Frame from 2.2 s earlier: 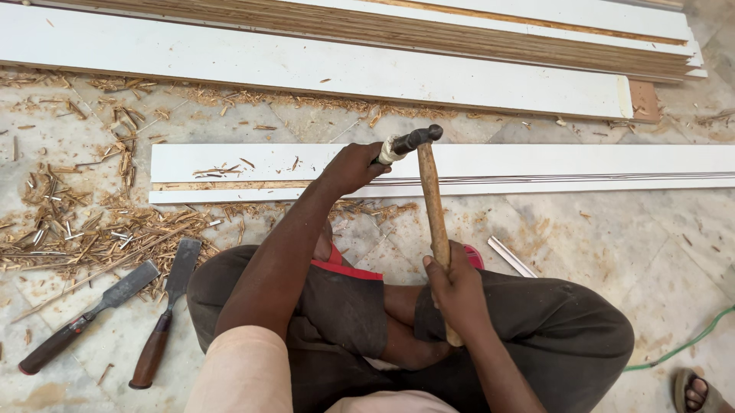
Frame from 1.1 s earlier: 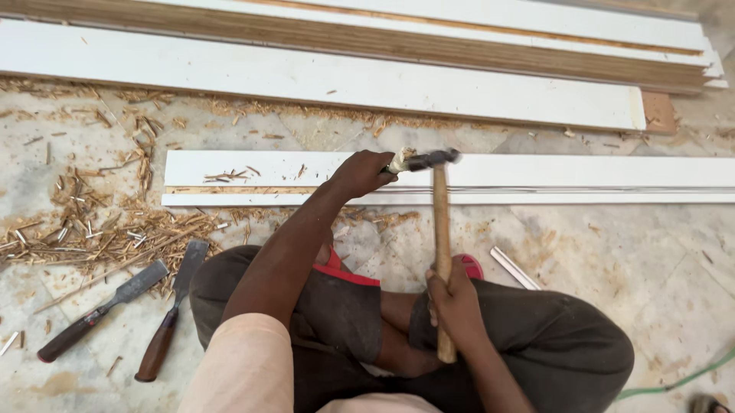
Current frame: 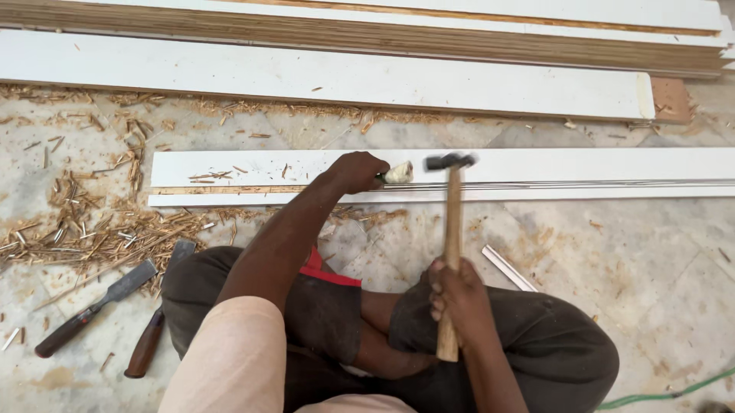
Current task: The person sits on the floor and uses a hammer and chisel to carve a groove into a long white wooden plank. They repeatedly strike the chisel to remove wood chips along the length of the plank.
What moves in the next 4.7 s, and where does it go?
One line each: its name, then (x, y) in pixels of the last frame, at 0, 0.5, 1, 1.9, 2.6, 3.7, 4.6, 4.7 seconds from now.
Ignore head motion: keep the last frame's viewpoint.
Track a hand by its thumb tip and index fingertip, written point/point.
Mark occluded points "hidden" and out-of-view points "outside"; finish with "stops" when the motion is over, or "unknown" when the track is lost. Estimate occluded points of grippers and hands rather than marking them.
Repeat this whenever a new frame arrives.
ball-peen hammer with wooden handle: (452, 235) (548, 213) (480, 218) (494, 205) (473, 217) (440, 228) (432, 225) (432, 226)
chisel with green, white-taped handle: (380, 178) (377, 168) (380, 174) (367, 171) (354, 156) (345, 150) (340, 152) (338, 151)
left hand: (380, 185)/(379, 177) (373, 179)/(376, 169) (375, 180)/(379, 176) (364, 179)/(369, 172) (358, 166)/(358, 157) (354, 159)/(353, 153) (349, 159)/(349, 153) (348, 158)/(348, 152)
right hand: (437, 263)/(437, 263) (509, 255)/(506, 253) (444, 264)/(450, 255) (461, 249)/(462, 249) (448, 253)/(449, 252) (423, 255)/(425, 258) stops

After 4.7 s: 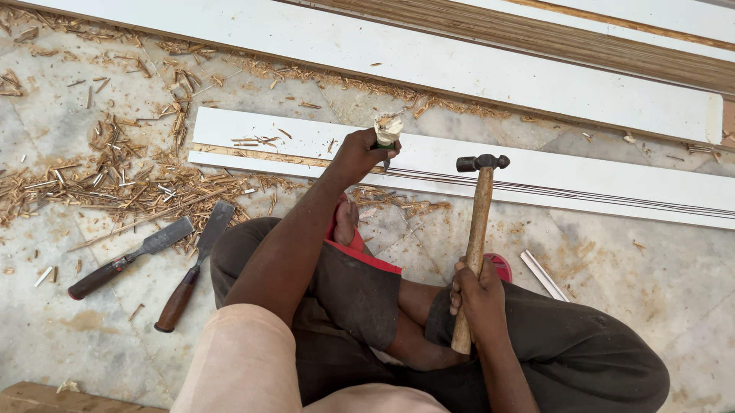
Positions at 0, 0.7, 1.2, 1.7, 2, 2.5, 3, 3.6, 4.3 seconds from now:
ball-peen hammer with wooden handle: (477, 235) (439, 196) (456, 205) (487, 209) (478, 229) (482, 232) (462, 248) (458, 240) (459, 237)
chisel with green, white-taped handle: (385, 143) (391, 146) (391, 150) (405, 150) (421, 156) (420, 158) (392, 168) (392, 137) (389, 144)
left hand: (394, 152)/(395, 146) (399, 154)/(399, 147) (400, 159)/(399, 152) (410, 161)/(411, 152) (421, 167)/(419, 156) (416, 168)/(418, 162) (380, 163)/(385, 165) (401, 149)/(399, 141) (399, 154)/(397, 146)
right hand: (459, 265)/(459, 266) (442, 241)/(457, 232) (450, 252)/(461, 246) (466, 254)/(469, 253) (465, 263)/(467, 261) (461, 260)/(464, 265) (448, 264)/(451, 270) (444, 259)/(447, 265) (444, 258)/(447, 261)

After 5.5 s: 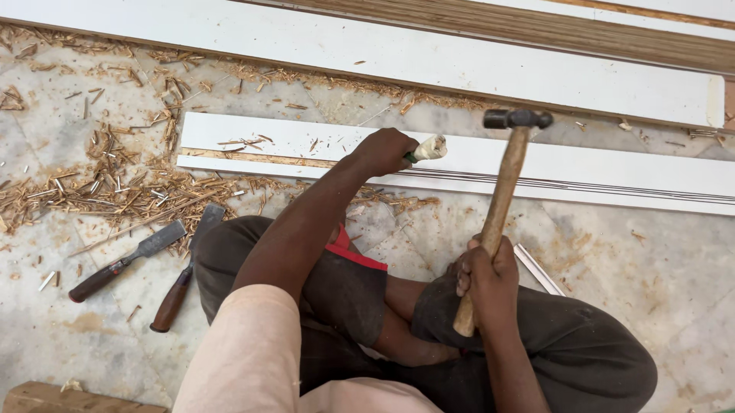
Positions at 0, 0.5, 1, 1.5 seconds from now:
ball-peen hammer with wooden handle: (500, 204) (491, 218) (529, 218) (526, 207)
right hand: (469, 247)/(471, 249) (460, 251)/(465, 255) (496, 249)/(494, 252) (480, 255)/(481, 253)

